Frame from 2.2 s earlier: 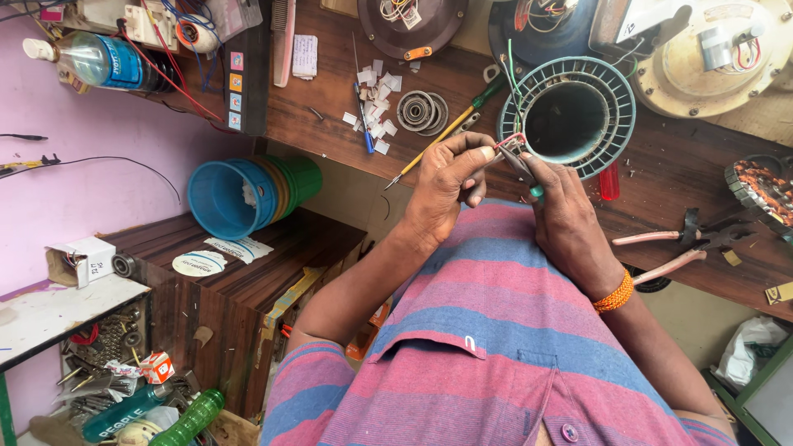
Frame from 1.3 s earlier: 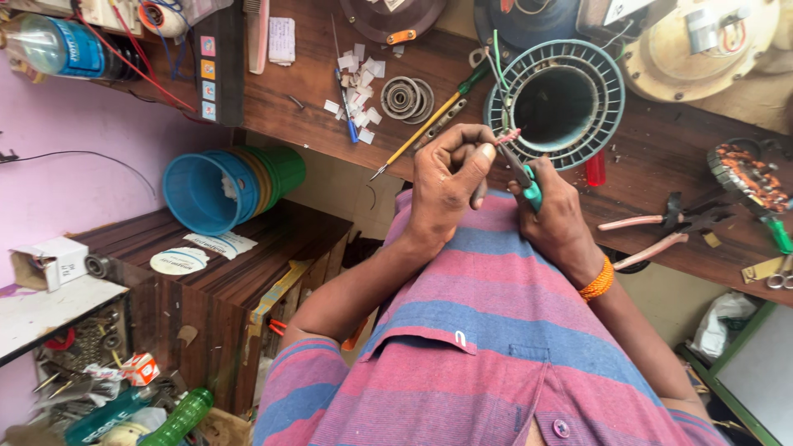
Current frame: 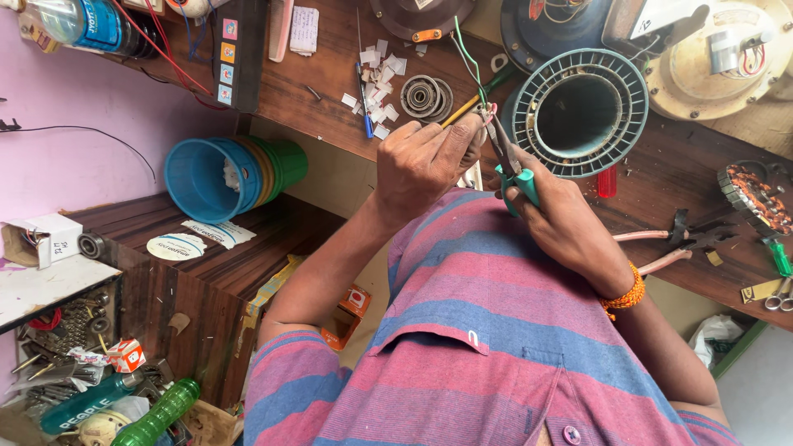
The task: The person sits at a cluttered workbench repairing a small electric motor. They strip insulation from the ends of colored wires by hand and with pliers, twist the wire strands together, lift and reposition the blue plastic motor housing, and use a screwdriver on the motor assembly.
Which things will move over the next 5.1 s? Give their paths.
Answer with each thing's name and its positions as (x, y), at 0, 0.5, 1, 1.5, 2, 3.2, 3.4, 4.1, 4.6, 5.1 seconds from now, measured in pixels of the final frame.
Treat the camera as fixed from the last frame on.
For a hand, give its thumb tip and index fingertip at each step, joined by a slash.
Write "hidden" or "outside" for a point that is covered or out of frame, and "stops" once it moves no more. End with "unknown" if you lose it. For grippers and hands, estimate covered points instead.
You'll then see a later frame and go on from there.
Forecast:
teal-handled needle-nose pliers: (513, 171) (504, 176) (492, 178) (496, 177) (488, 167) (474, 153) (478, 155) (490, 166) (485, 165) (495, 163)
left hand: (479, 130)/(476, 115) (466, 139)/(459, 128) (460, 139)/(451, 130) (458, 137)/(450, 129) (457, 125)/(449, 121) (441, 125)/(439, 132) (442, 125)/(441, 129) (463, 136)/(460, 137) (455, 138)/(449, 139) (463, 137)/(457, 142)
right hand: (511, 191)/(503, 144) (494, 197)/(482, 173) (486, 200)/(477, 174) (479, 195)/(492, 189) (467, 182)/(483, 184) (467, 179)/(464, 121) (460, 180)/(465, 137) (488, 198)/(472, 144) (473, 186)/(476, 131) (466, 187)/(489, 178)

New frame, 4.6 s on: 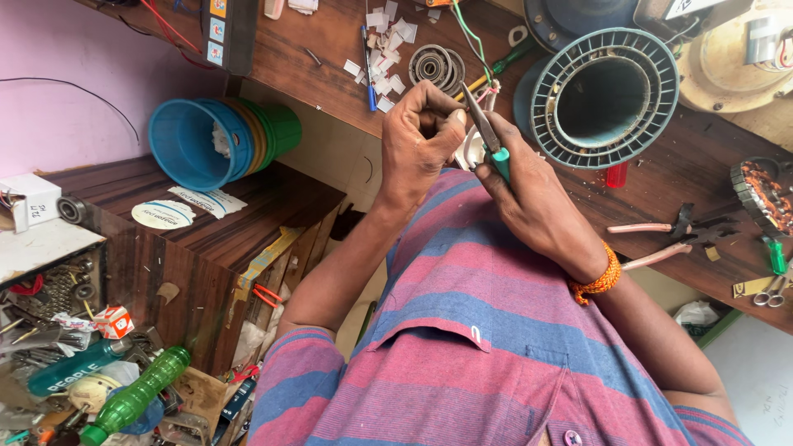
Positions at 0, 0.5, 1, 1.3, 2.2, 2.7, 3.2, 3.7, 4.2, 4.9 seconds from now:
teal-handled needle-nose pliers: (493, 146) (503, 145) (490, 124) (479, 135) (483, 143) (481, 150) (479, 153) stops
white power cord with colored wire ends: (492, 90) (493, 96) (487, 83) (482, 86) (478, 96) (474, 109) stops
left hand: (463, 114)/(456, 116) (472, 115)/(465, 119) (452, 97)/(455, 85) (439, 105)/(442, 95) (430, 119)/(430, 127) (425, 130)/(425, 140) (424, 133)/(426, 144) stops
right hand: (479, 168)/(487, 109) (471, 168)/(495, 160) (469, 143)/(483, 137) (468, 153)/(469, 141) (505, 168)/(489, 103) (491, 175)/(478, 124) (489, 175)/(478, 134) (493, 173)/(477, 123) (490, 175)/(478, 134) (486, 174)/(483, 147)

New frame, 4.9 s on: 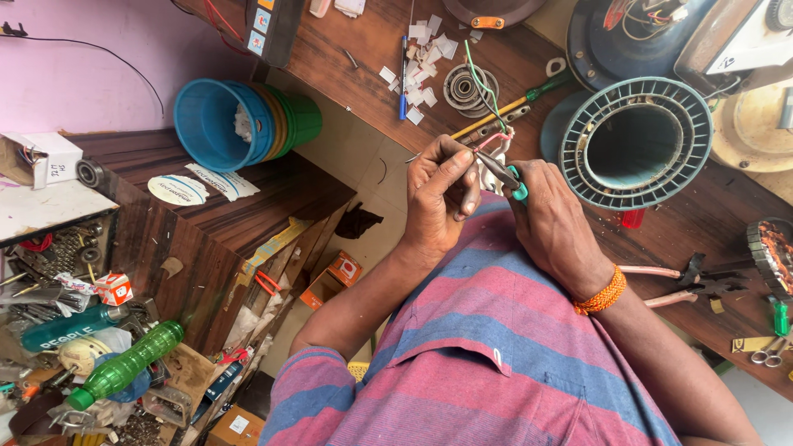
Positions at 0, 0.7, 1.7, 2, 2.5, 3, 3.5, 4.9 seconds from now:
white power cord with colored wire ends: (508, 135) (500, 135) (498, 152) (498, 158) (496, 161) (491, 161) (489, 157) (480, 152)
left hand: (462, 153)/(460, 165) (461, 157)/(459, 167) (458, 163)/(457, 177) (457, 167)/(454, 179) (462, 168)/(462, 179) (465, 169)/(459, 180) (465, 167)/(461, 180) (455, 174)/(453, 181)
right hand: (511, 196)/(513, 170) (509, 199)/(517, 187) (505, 198)/(501, 168) (517, 200)/(508, 168) (525, 193)/(513, 165) (518, 191)/(515, 170) (503, 199)/(501, 164) (519, 197)/(505, 166)

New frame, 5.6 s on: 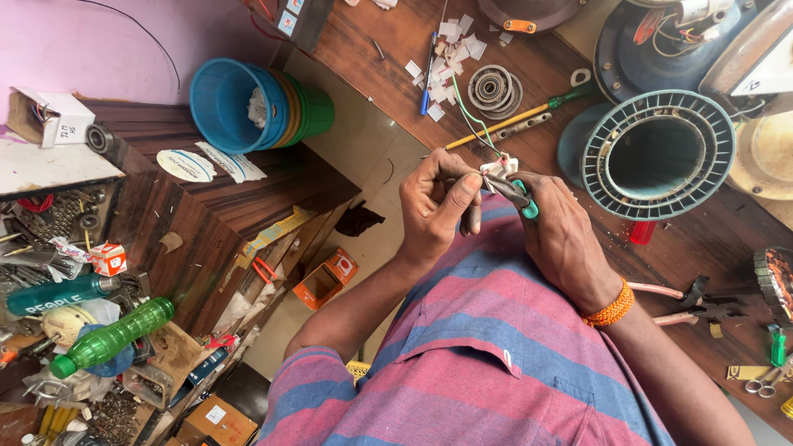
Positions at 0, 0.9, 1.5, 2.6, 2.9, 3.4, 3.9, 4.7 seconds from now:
teal-handled needle-nose pliers: (520, 197) (516, 198) (516, 199) (515, 195) (518, 202) (527, 201) (514, 204) (504, 200)
white power cord with colored wire ends: (503, 159) (504, 157) (506, 160) (514, 150) (514, 142) (510, 140) (502, 133) (501, 137)
left hand: (473, 178)/(468, 184) (472, 179)/(469, 184) (473, 177)/(471, 182) (481, 163)/(480, 166) (484, 165)/(481, 161) (478, 148)/(475, 151) (474, 175)/(474, 160) (472, 163)/(459, 164)
right hand: (521, 208)/(517, 179) (519, 211)/(520, 187) (518, 212)/(517, 184) (502, 205)/(516, 189) (503, 217)/(496, 174) (510, 225)/(494, 179) (502, 228)/(480, 192) (485, 215)/(502, 207)

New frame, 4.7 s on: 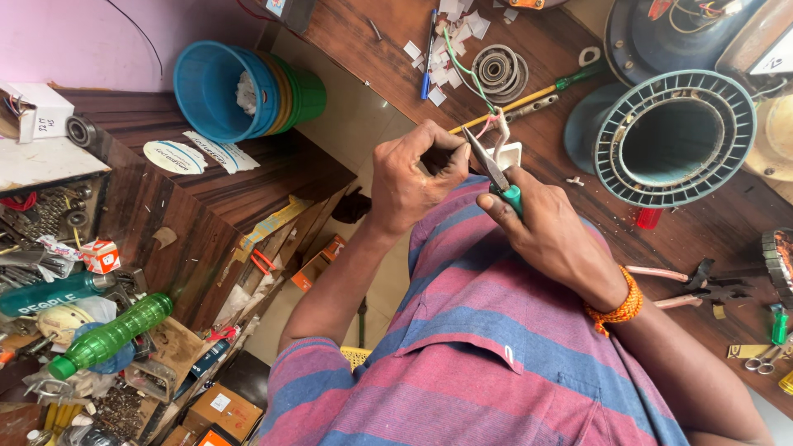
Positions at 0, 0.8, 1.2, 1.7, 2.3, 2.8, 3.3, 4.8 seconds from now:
teal-handled needle-nose pliers: (503, 185) (509, 180) (508, 180) (503, 169) (506, 173) (508, 169) (507, 176) (639, 245)
white power cord with colored wire ends: (499, 118) (511, 118) (514, 117) (507, 108) (516, 107) (515, 107) (523, 136) (489, 129)
left hand: (469, 146)/(456, 147) (466, 141)/(468, 148) (470, 144)/(469, 147) (462, 144)/(466, 143) (478, 146)/(481, 147) (467, 144)/(472, 142) (498, 162)/(507, 131) (450, 112)/(452, 111)
right hand: (483, 200)/(501, 191) (492, 200)/(503, 174) (487, 197)/(506, 175) (489, 183)/(499, 169) (498, 193)/(496, 161) (485, 185)/(504, 170) (482, 193)/(491, 158) (586, 247)/(583, 211)

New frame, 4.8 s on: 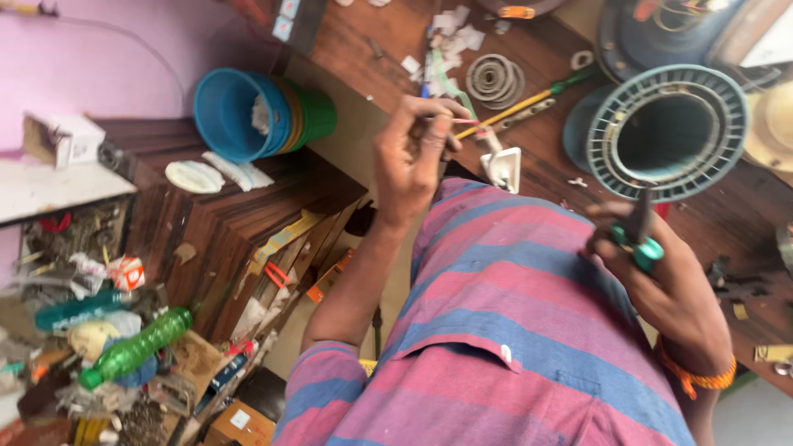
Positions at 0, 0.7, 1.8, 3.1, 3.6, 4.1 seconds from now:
teal-handled needle-nose pliers: (638, 238) (661, 273) (681, 230) (705, 236) stops
white power cord with colored wire ends: (486, 134) (447, 111) (455, 115) (502, 123) (538, 61) (538, 61)
white and chrome electric iron: (761, 36) (761, 36) (761, 36) outside (697, 121) (676, 128)
left hand: (446, 119)/(448, 119) (407, 86)/(403, 66) (434, 117)/(440, 109) (507, 145)/(519, 129) (517, 161)/(528, 142) (559, 175)/(557, 122)
right hand: (592, 246)/(586, 211) (627, 268)/(668, 263) (644, 232)/(683, 224) outside (664, 147)/(699, 119) (628, 214)/(685, 199)

